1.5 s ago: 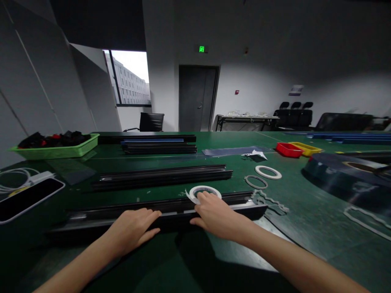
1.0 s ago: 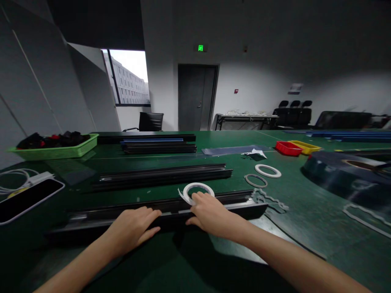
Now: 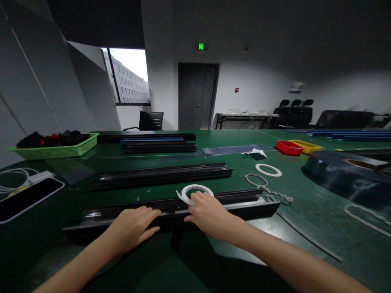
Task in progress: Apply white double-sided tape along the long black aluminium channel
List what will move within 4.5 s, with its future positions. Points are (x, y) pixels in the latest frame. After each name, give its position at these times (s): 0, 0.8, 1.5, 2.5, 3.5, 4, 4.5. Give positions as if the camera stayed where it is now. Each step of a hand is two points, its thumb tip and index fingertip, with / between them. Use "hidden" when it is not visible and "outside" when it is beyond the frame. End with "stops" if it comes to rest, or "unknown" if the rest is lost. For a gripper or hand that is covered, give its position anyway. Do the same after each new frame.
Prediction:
long black aluminium channel: (177, 216) (188, 214) (203, 213) (219, 210) (230, 209) (235, 208) (237, 207)
right hand: (186, 220)/(194, 213) (184, 220)/(191, 213) (185, 224)/(194, 215) (184, 223)/(192, 213) (184, 226)/(193, 214) (192, 223)/(202, 215) (187, 220)/(193, 213)

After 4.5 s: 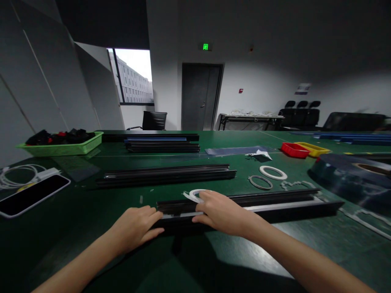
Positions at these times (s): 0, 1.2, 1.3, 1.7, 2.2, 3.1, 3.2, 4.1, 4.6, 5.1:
white double-sided tape roll: (204, 196) (187, 206) (187, 206) (195, 201) (205, 206) hidden hidden hidden hidden hidden
left hand: (160, 228)/(163, 218) (163, 213)/(160, 216) (162, 211)/(160, 214) (153, 197)/(154, 202) (154, 203)/(154, 206) (155, 210)/(154, 211) (154, 210)/(154, 211) (155, 210)/(154, 211) (155, 210)/(153, 211) (153, 210)/(149, 211)
right hand: (194, 221)/(199, 214) (189, 235)/(181, 225) (189, 233)/(180, 224) (199, 205)/(182, 200) (203, 204)/(198, 204) (205, 209)/(200, 208) (206, 208)/(203, 209) (202, 213)/(203, 213) stops

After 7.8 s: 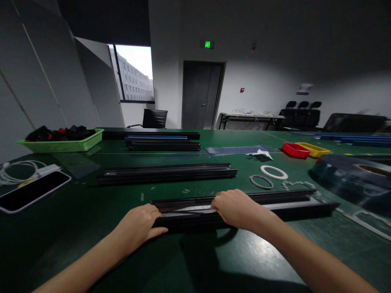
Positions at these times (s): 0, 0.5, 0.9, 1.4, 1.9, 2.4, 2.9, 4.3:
long black aluminium channel: (241, 210) (241, 210) (238, 211) (238, 211) (238, 211) (237, 211) (232, 212) (228, 212)
left hand: (166, 227)/(164, 219) (165, 226)/(159, 223) (164, 226)/(158, 220) (166, 226)/(159, 217) (166, 225)/(161, 216) (167, 227)/(165, 220) (159, 229)/(155, 223) (156, 231)/(157, 226)

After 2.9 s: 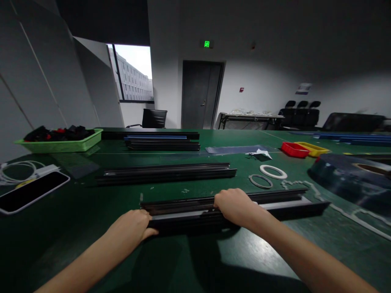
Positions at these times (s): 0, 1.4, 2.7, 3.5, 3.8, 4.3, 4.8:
long black aluminium channel: (231, 212) (227, 212) (223, 213) (223, 213) (221, 214) (214, 214) (213, 214)
left hand: (157, 229)/(153, 224) (155, 231)/(155, 226) (150, 231)/(148, 220) (158, 231)/(156, 222) (153, 232)/(152, 226) (146, 232)/(147, 223) (146, 232)/(145, 222)

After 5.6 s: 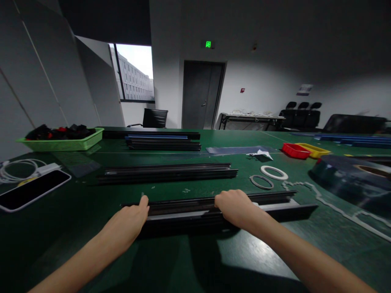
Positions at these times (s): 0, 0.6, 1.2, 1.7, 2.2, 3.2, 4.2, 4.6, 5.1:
long black aluminium channel: (216, 214) (216, 214) (216, 214) (216, 214) (211, 214) (209, 215) (208, 214) (205, 214) (203, 215)
left hand: (139, 217)/(149, 207) (144, 216)/(150, 214) (155, 229)/(150, 222) (158, 229)/(154, 224) (151, 229)/(146, 229) (148, 230)/(145, 222) (159, 227)/(148, 223) (150, 227)/(140, 225) (144, 230)/(140, 222)

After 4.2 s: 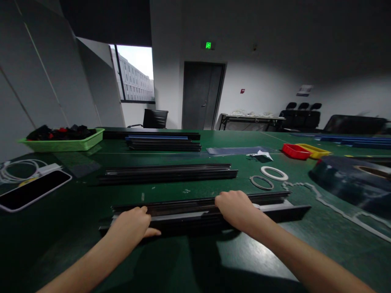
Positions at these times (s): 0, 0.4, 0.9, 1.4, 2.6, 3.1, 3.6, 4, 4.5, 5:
long black aluminium channel: (208, 215) (205, 215) (202, 216) (201, 215) (201, 214) (194, 216) (193, 216) (192, 216) (192, 216) (183, 217)
left hand: (159, 228)/(148, 223) (150, 228)/(141, 225) (144, 230)/(140, 222) (144, 232)/(144, 219) (153, 227)/(147, 222) (143, 229)/(141, 226) (145, 232)/(148, 220) (147, 231)/(148, 222) (159, 228)/(155, 220) (149, 228)/(147, 224)

